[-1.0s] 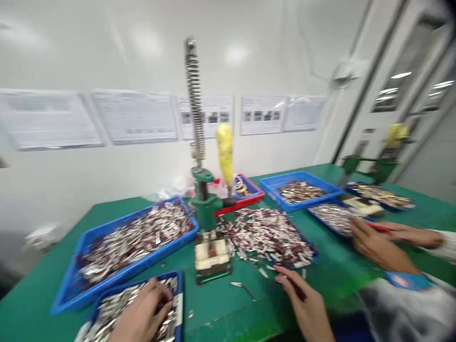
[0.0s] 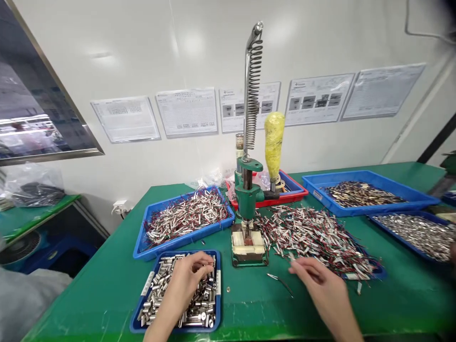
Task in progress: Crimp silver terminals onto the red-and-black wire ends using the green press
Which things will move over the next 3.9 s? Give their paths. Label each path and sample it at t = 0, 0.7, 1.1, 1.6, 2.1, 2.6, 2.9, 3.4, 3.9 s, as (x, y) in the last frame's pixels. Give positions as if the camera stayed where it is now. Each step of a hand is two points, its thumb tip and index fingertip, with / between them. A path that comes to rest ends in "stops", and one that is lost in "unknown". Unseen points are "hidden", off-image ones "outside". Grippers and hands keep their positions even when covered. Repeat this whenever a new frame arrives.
silver terminal sleeve: (212, 265) (235, 228) (246, 223) (249, 224) (250, 221) (249, 222) (243, 225) (249, 224) hidden
left hand: (211, 265)/(214, 267) (237, 230)/(235, 229) (249, 223)/(242, 230) (251, 223)/(244, 230) (256, 221)/(245, 228) (256, 222)/(247, 228) (247, 227)/(241, 220) (251, 222)/(241, 232) (244, 237)/(232, 217)

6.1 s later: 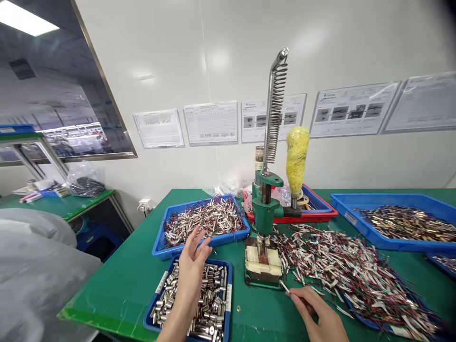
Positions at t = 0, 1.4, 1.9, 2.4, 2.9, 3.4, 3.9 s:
silver terminal sleeve: hidden (243, 249) (253, 232) (261, 237) (265, 237) stops
left hand: (208, 238)/(198, 225) (240, 247)/(243, 249) (252, 234)/(255, 232) (262, 237)/(259, 236) (267, 238)/(258, 246) (270, 238)/(258, 245) (271, 238)/(264, 243)

